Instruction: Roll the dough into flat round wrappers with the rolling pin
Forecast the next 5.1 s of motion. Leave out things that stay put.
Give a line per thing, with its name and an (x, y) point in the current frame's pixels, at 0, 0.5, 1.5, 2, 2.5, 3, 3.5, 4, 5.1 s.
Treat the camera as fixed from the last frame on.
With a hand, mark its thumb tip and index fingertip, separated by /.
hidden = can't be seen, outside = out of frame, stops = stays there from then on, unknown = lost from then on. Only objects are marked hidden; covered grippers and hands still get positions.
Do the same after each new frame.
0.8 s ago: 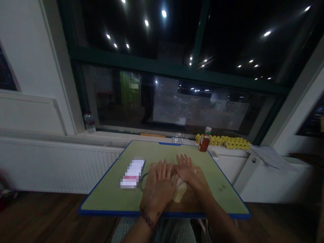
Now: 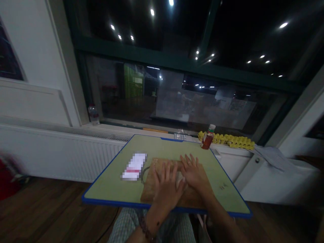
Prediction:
wooden rolling pin: (180, 180) (181, 181) (181, 183) (175, 188) (199, 173) (196, 163) (179, 168) (176, 177) (180, 179)
left hand: (183, 179)/(177, 164) (184, 177)/(177, 161) (186, 186)/(182, 168) (174, 164)/(172, 164) (183, 183)/(179, 171) (171, 167)/(171, 168) (161, 161)/(160, 162) (172, 164)/(171, 160) (175, 167)/(172, 160)
right hand: (183, 168)/(180, 158) (185, 167)/(184, 157) (186, 170)/(183, 160) (193, 190)/(188, 181) (214, 184)/(212, 178) (206, 176)/(205, 169) (192, 177)/(190, 170) (188, 184)/(185, 176) (181, 170)/(179, 162)

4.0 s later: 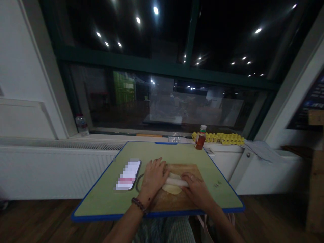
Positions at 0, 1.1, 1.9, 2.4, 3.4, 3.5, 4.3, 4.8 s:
wooden rolling pin: (172, 181) (176, 183) (175, 183) (174, 180) (175, 185) (175, 186) (176, 183) (176, 190)
left hand: (167, 169)/(166, 165) (170, 171)/(167, 164) (170, 173)/(168, 164) (167, 165)/(162, 152) (178, 187)/(174, 168) (179, 188)/(175, 168) (173, 173)/(171, 161) (171, 184)/(172, 169)
right hand: (184, 187)/(181, 179) (177, 174)/(174, 166) (174, 173)/(172, 165) (173, 165)/(174, 157) (176, 175)/(174, 164) (176, 175)/(175, 164) (177, 170)/(178, 160) (179, 180)/(178, 167)

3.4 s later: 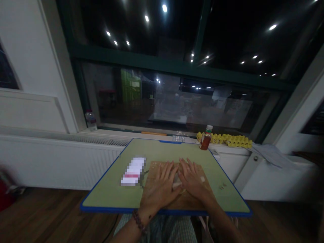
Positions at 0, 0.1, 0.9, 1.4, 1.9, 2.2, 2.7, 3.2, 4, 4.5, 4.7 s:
left hand: (182, 186)/(179, 167) (183, 188)/(179, 167) (177, 172)/(175, 159) (175, 183)/(176, 168) (172, 176)/(172, 164) (173, 175)/(173, 164) (175, 183)/(175, 168) (175, 183)/(175, 168) (175, 181)/(175, 171) (174, 188)/(172, 177) (169, 182)/(168, 178)
right hand: (180, 174)/(179, 163) (181, 174)/(179, 163) (181, 169)/(182, 159) (183, 179)/(182, 167) (181, 179)/(183, 167) (184, 185)/(182, 174) (183, 190)/(184, 177) (183, 187)/(182, 176) (183, 178)/(181, 170) (193, 189)/(187, 180) (193, 186)/(188, 179)

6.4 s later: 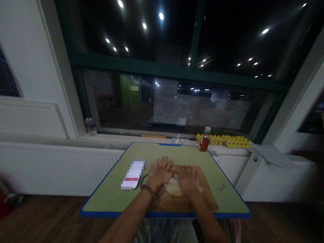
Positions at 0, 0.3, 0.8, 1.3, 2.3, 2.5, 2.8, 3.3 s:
left hand: (172, 170)/(172, 162) (171, 173)/(172, 165) (171, 167)/(170, 159) (173, 167)/(170, 160) (172, 167)/(167, 159) (177, 177)/(174, 167) (176, 169)/(172, 157) (174, 184)/(174, 168)
right hand: (182, 174)/(181, 170) (181, 177)/(180, 171) (180, 172)/(179, 167) (179, 167)/(180, 162) (182, 163)/(181, 159) (180, 174)/(180, 165) (179, 166)/(179, 161) (178, 184)/(176, 175)

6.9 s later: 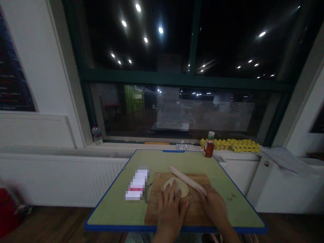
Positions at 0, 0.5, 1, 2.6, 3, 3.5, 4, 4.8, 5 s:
wooden rolling pin: (188, 180) (179, 189) (180, 187) (181, 182) (181, 184) (182, 190) (182, 185) (182, 196) (182, 200)
left hand: (186, 203)/(182, 191) (166, 179)/(168, 176) (171, 177)/(170, 172) (175, 171)/(170, 164) (177, 175)/(174, 171) (176, 179)/(176, 175) (176, 174)/(175, 168) (181, 196)/(177, 178) (180, 207)/(180, 187)
right hand: (200, 189)/(201, 190) (191, 193)/(192, 188) (189, 172)/(187, 171) unknown

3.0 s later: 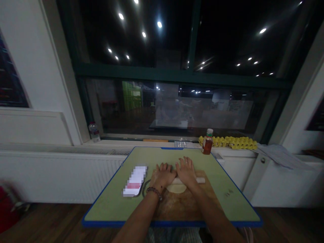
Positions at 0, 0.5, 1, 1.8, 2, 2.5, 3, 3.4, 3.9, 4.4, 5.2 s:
wooden rolling pin: (179, 180) (179, 186) (180, 181) (180, 191) (180, 195) (179, 195) (177, 186) (178, 185) (178, 184) (180, 188) (180, 191)
left hand: (175, 171)/(172, 168) (174, 175)/(174, 172) (174, 171)/(173, 165) (178, 192)/(175, 175) (177, 202)/(177, 183) (167, 196)/(171, 189) (173, 190)/(174, 177) (175, 184)/(172, 168) (172, 177)/(169, 166) (175, 184)/(173, 175) (172, 191)/(171, 181)
right hand: (177, 164)/(180, 160) (177, 171)/(177, 166) (177, 167)/(179, 163) (184, 178)/(183, 168) (191, 179)/(190, 170) (191, 199)/(187, 189) (189, 175)/(186, 173) (190, 172)/(189, 164) (186, 168)/(187, 162) (189, 175)/(187, 168) (193, 180)/(189, 173)

